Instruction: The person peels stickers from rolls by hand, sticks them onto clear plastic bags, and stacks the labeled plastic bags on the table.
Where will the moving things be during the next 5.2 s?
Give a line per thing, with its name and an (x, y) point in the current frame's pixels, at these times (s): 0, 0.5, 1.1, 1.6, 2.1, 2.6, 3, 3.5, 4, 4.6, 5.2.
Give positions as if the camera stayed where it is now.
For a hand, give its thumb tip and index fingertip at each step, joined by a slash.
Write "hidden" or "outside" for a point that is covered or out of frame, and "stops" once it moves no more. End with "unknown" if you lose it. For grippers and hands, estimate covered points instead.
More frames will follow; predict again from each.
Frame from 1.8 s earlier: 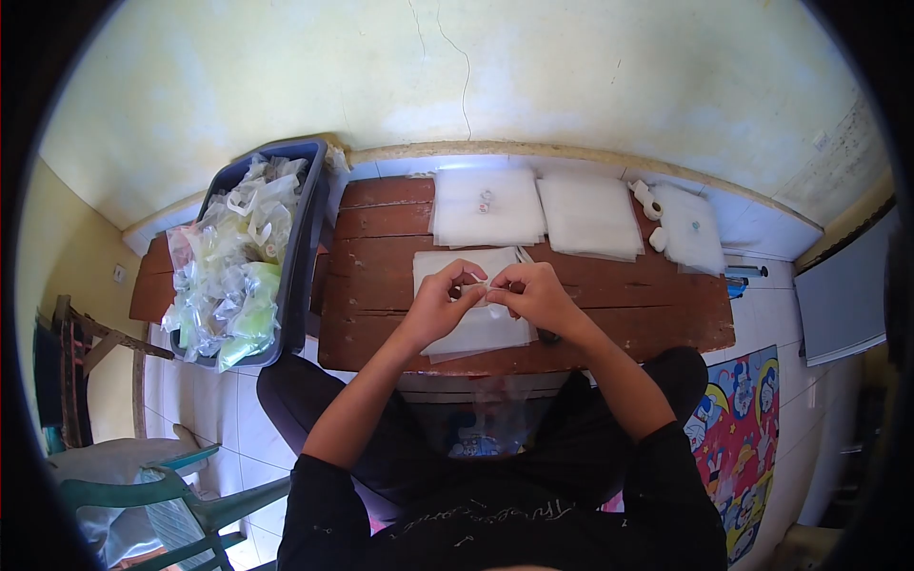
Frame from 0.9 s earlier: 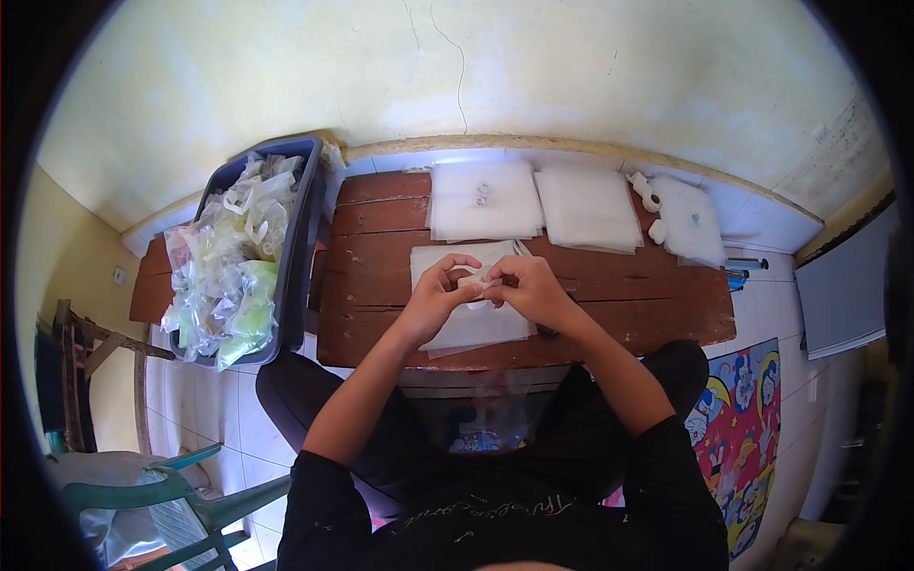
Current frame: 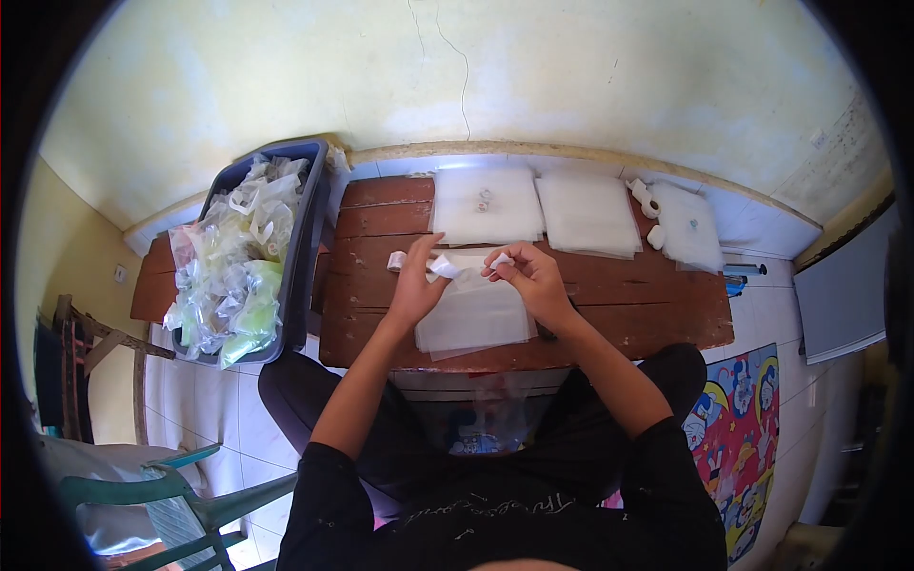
white backing paper strip: (447, 267) (457, 259) (480, 269) (484, 285) (460, 290) (479, 284) (485, 298) (478, 287) (479, 282) (472, 276) (487, 290)
left hand: (448, 267)/(444, 241) (439, 252)/(459, 249) (472, 284)/(466, 263) (478, 294)/(483, 277) (460, 283)/(461, 267) (467, 279)/(481, 267) (474, 275)/(489, 270) (472, 281)/(471, 271) (480, 286)/(478, 280) (468, 277)/(466, 269) (475, 286)/(474, 281)
right hand: (498, 265)/(494, 260) (513, 248)/(508, 245) (478, 293)/(480, 279) (487, 283)/(489, 269) (474, 315)/(467, 276) (496, 284)/(489, 272) (495, 294)/(486, 282) (492, 288)/(478, 270) (499, 288)/(486, 276) (488, 287)/(480, 271) (484, 296)/(482, 276)

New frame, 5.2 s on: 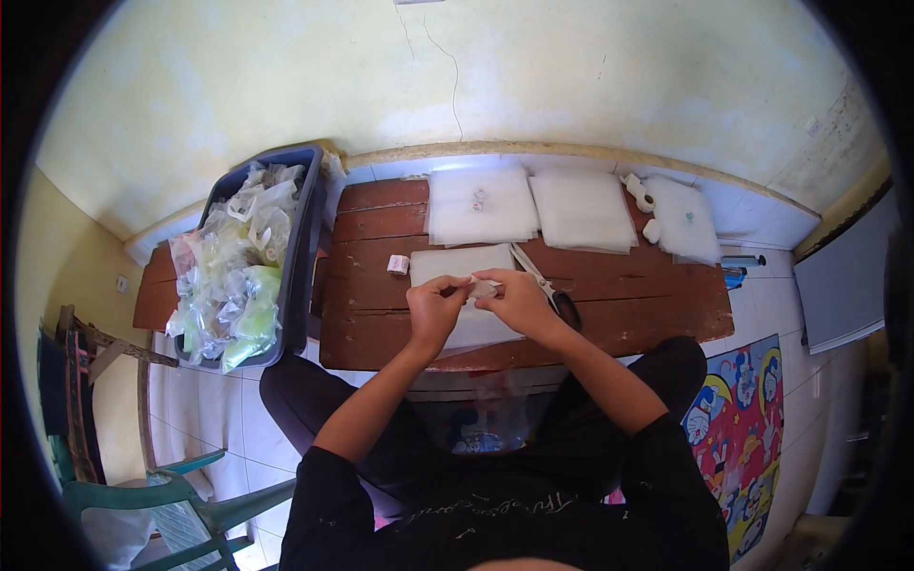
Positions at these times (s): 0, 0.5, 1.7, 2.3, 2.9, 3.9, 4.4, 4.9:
small sticker roll: (398, 264) (398, 264) (398, 264) (398, 264) (398, 264) (464, 286) (463, 303) (466, 302)
white backing paper strip: (481, 288) (474, 279) (410, 168) stops
left hand: (470, 285)/(469, 280) (468, 277)/(470, 273) (406, 176)/(402, 172) (402, 184)/(408, 178) (397, 230)/(397, 222) (485, 299)/(466, 275) (485, 320)/(475, 285) (482, 313)/(469, 271)
right hand: (479, 294)/(477, 274) (485, 276)/(481, 272) (417, 167)/(417, 166) (419, 175)/(419, 179) (422, 212)/(419, 208) (479, 288)/(477, 281) (469, 308)/(472, 303) (474, 305)/(480, 305)

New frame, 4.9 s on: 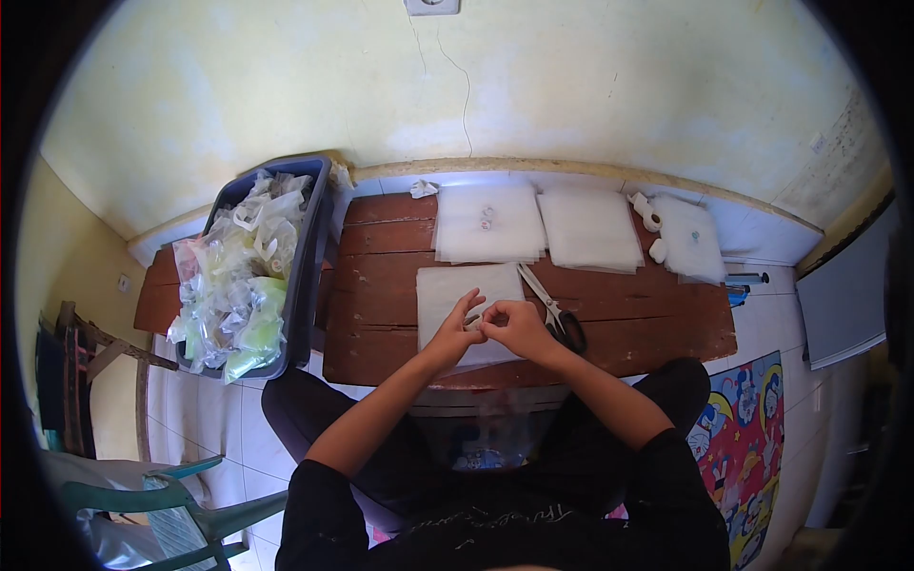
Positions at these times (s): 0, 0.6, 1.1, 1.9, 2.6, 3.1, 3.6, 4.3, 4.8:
small sticker roll: (473, 321) (479, 316) (483, 313) (476, 304) (473, 309) (475, 309) (403, 282) (396, 285) (396, 285)
round pink sticker: hidden hidden hidden hidden hidden (487, 298) (489, 309) (479, 319) (475, 310)
left hand: (489, 332)/(477, 290) (493, 323)/(491, 306) (495, 320)/(492, 310) (476, 303)/(478, 300) (477, 309)/(480, 307) (478, 308)/(479, 306) (412, 280)/(410, 274) (474, 313)/(472, 299) (468, 313)/(466, 300)
right hand: (482, 325)/(487, 325) (496, 311)/(503, 304) (498, 302)/(500, 296) (494, 300)/(491, 288) (490, 307)/(489, 298) (492, 307)/(493, 300) (493, 313)/(496, 313) (490, 329)/(486, 321) (484, 310)/(488, 306)

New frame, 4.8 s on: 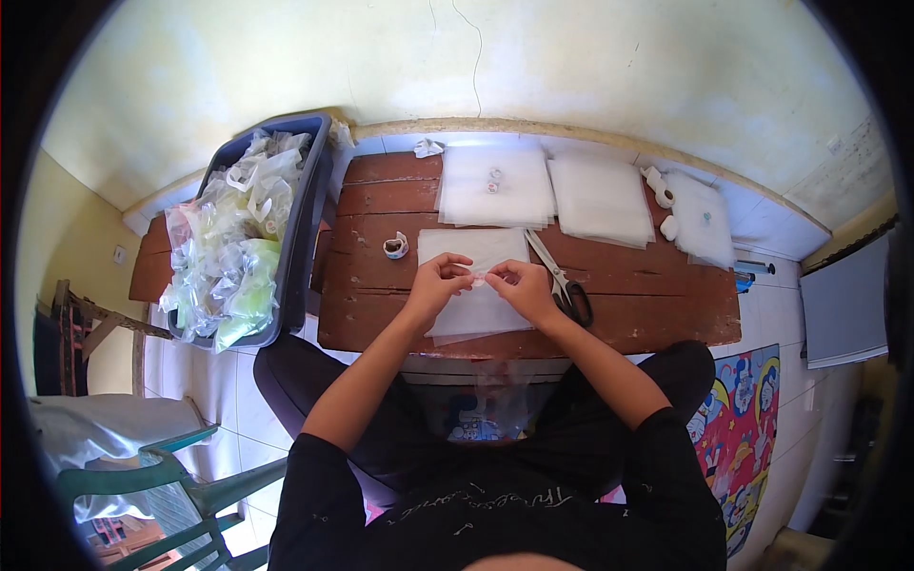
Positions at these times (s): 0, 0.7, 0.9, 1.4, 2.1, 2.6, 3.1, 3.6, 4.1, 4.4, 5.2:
round pink sticker: (480, 276) (494, 270) (498, 267) (486, 281) (485, 284) (485, 286) (487, 291) (487, 291) (497, 282) (505, 272) (499, 281)
left hand: (472, 279)/(470, 265) (467, 301)/(468, 269) (474, 302)/(479, 271) (464, 297)/(471, 267) (465, 298)/(482, 281) (466, 295)/(483, 284) (466, 298)/(478, 283) (488, 311)/(478, 266) (479, 282)/(457, 239) (447, 245)/(428, 232) (440, 252)/(430, 236)
right hand: (489, 276)/(493, 272) (500, 267)/(500, 273) (503, 263)/(503, 269) (495, 278)/(495, 287) (492, 282)/(492, 290) (493, 286)/(497, 286) (511, 284)/(520, 268) (511, 288)/(536, 248) (515, 259)/(520, 246) (527, 238)/(525, 236) (532, 260)/(536, 244)

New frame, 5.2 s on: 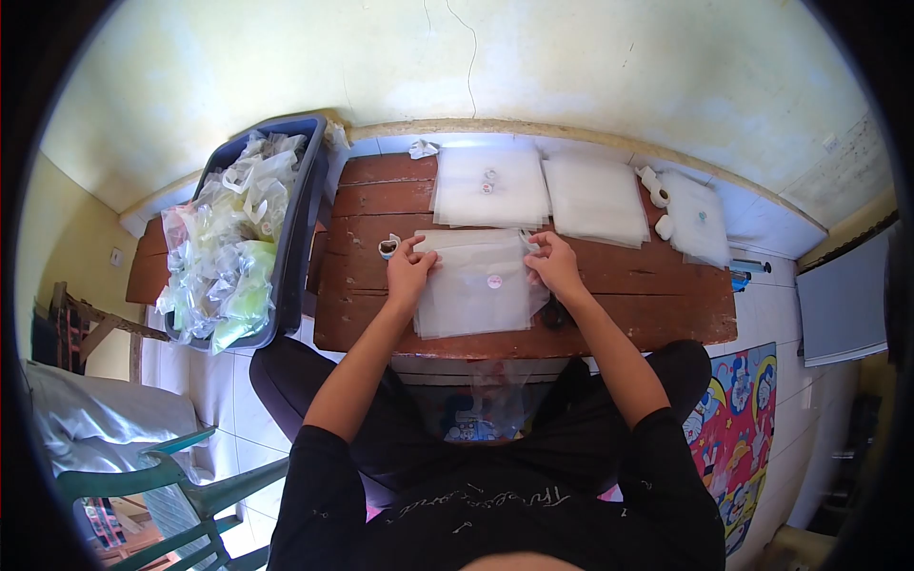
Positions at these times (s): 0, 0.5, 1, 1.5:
round pink sticker: (494, 281) (489, 221) (495, 187) (495, 187)
clear plastic bag: (481, 278) (486, 208) (490, 185) (490, 185)
left hand: (435, 253)/(425, 237) (444, 212)/(439, 186) (446, 196)/(445, 180) (463, 206)/(460, 194)
right hand: (526, 260)/(531, 244) (536, 203)/(532, 182) (536, 179)/(539, 159) (515, 198)/(521, 182)

